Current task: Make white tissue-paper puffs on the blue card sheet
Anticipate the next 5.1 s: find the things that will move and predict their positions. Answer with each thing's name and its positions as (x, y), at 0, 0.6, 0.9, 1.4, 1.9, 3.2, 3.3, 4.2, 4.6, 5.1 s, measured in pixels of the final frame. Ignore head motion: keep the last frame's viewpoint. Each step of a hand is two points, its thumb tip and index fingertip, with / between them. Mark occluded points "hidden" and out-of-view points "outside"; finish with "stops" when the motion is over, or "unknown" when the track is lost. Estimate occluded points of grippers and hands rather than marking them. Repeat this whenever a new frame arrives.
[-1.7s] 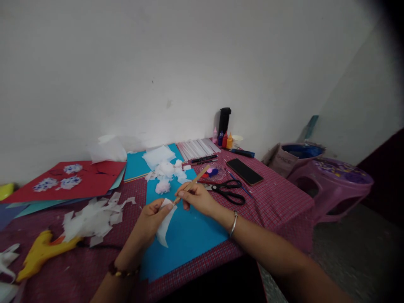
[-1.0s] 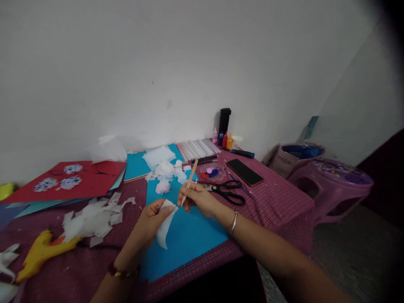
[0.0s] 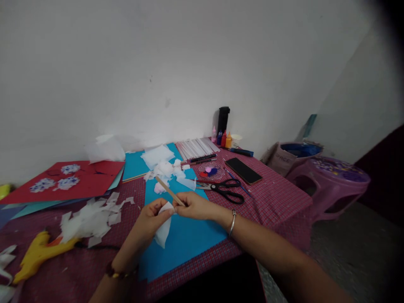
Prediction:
wooden craft stick: (170, 192) (175, 188) (175, 190) (179, 185) (171, 190) (170, 191) (170, 191) (169, 191) (170, 189) (195, 189)
left hand: (174, 208)/(166, 214) (175, 210)/(167, 213) (176, 210)/(169, 215) (173, 208)/(170, 213) (174, 211)/(172, 221) (173, 211)/(171, 223) (172, 211)/(172, 223) (171, 211)/(173, 224) (170, 211)/(171, 223) (167, 209)/(169, 219)
right hand: (175, 211)/(176, 210) (176, 212)/(178, 211) (178, 212)/(178, 210) (178, 206)/(179, 205) (178, 211)/(177, 211) (177, 212)/(176, 212) (178, 212)/(176, 212) (178, 211)/(176, 212) (174, 209)/(176, 210) (179, 195)/(170, 201)

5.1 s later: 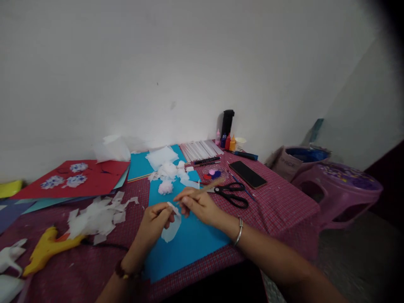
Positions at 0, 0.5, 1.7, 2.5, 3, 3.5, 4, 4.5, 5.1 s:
white tissue-paper strip: (172, 225) (172, 221) (173, 221) (173, 218) (173, 219) (171, 221) (170, 221) (169, 222) (175, 217)
left hand: (172, 209)/(173, 220) (171, 207)/(171, 218) (170, 207)/(172, 218) (173, 204)/(172, 201) (174, 203)/(171, 208) (174, 203)/(172, 208) (173, 203)/(170, 209) (173, 203)/(171, 208) (178, 210)/(175, 211)
right hand: (184, 196)/(175, 201) (179, 204)/(174, 200) (181, 200)/(176, 202) (182, 195)/(180, 197) (184, 192)/(182, 194) (182, 197)/(181, 198) (180, 199)/(179, 201) (179, 201)/(177, 204) (186, 191)/(184, 194)

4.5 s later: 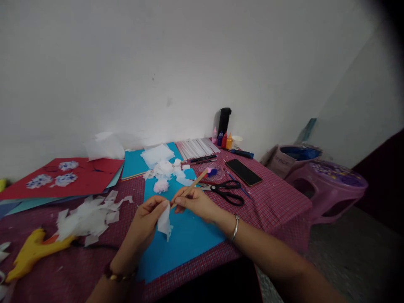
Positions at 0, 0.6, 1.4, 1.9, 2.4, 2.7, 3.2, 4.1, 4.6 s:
wooden craft stick: (189, 188) (197, 182) (193, 187) (195, 188) (195, 188) (194, 188) (194, 195) (194, 185) (196, 184)
white tissue-paper strip: (164, 221) (171, 216) (165, 228) stops
left hand: (168, 203)/(166, 207) (173, 209)/(170, 211) (173, 207)/(172, 215) (173, 206)/(170, 215) (172, 206)/(171, 215) (172, 206)/(171, 215) (173, 205)/(167, 216) (172, 207)/(166, 210) (172, 207)/(166, 210)
right hand: (174, 200)/(172, 203) (181, 190)/(180, 193) (177, 197)/(176, 200) (177, 198)/(177, 202) (176, 199)/(177, 205) (177, 199)/(179, 209) (178, 203)/(174, 206) (179, 197)/(178, 196) (180, 196)/(179, 197)

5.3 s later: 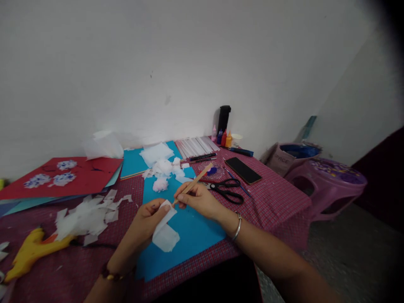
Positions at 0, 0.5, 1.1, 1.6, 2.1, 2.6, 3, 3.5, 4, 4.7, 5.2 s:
white tissue-paper strip: (165, 230) (165, 230) (165, 230) (166, 230) (166, 230) (169, 227) (172, 217) (176, 213) stops
left hand: (170, 205)/(168, 214) (170, 204)/(169, 213) (172, 206)/(171, 212) (171, 204)/(169, 214) (171, 204)/(169, 214) (170, 202)/(166, 211) (169, 203)/(166, 200) (170, 203)/(171, 211) (170, 206)/(170, 212) stops
right hand: (176, 197)/(176, 197) (176, 198)/(176, 199) (175, 197)/(175, 198) (176, 196)/(177, 197) (175, 197)/(174, 199) (175, 199)/(170, 202) (177, 193)/(174, 196) (176, 198)/(172, 200) (176, 200)/(170, 202) (175, 198)/(172, 200) (175, 202)/(169, 205)

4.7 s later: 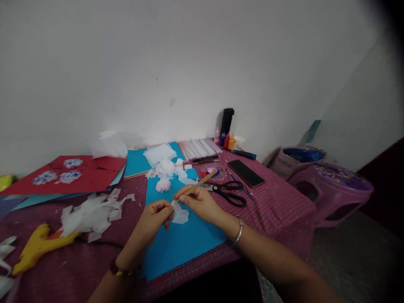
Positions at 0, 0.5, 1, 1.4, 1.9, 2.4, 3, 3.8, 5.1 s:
wooden craft stick: (196, 186) (194, 193) (196, 189) (192, 194) (189, 199) (191, 194) (199, 183) (202, 171) (175, 189)
left hand: (173, 208)/(171, 215) (172, 208)/(172, 214) (172, 209)/(172, 214) (174, 208)/(174, 214) (172, 208)/(171, 218) (171, 207)/(173, 215) (173, 202)/(169, 210) (171, 201)/(167, 204) (175, 204)/(174, 201)
right hand: (179, 198)/(176, 200) (178, 202)/(173, 205) (179, 199)/(174, 202) (178, 203)/(172, 205) (177, 204)/(170, 207) (179, 201)/(173, 203) (182, 193)/(179, 194) (191, 181)/(187, 184) (175, 201)/(179, 201)

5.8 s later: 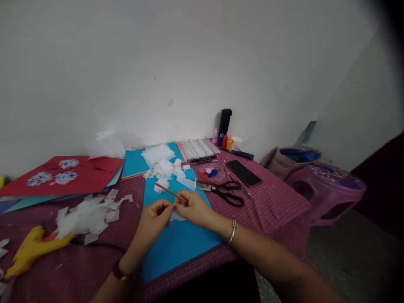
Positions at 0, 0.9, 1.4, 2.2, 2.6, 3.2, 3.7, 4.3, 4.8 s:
wooden craft stick: (170, 193) (166, 198) (170, 193) (176, 186) (177, 184) (178, 182) (178, 181) (173, 188) (167, 197)
left hand: (173, 207)/(172, 215) (172, 207)/(172, 214) (170, 209)/(170, 214) (166, 202)/(165, 206) (164, 202)/(161, 208) (163, 199)/(162, 203) (167, 203)/(165, 209) (172, 202)/(172, 204) (172, 206)/(170, 212)
right hand: (178, 207)/(179, 208) (176, 207)/(176, 209) (177, 208)/(178, 208) (179, 202)/(181, 203) (180, 200)/(183, 201) (182, 196)/(186, 198) (178, 195)/(177, 197) (176, 202)/(180, 203) (176, 206)/(174, 205)

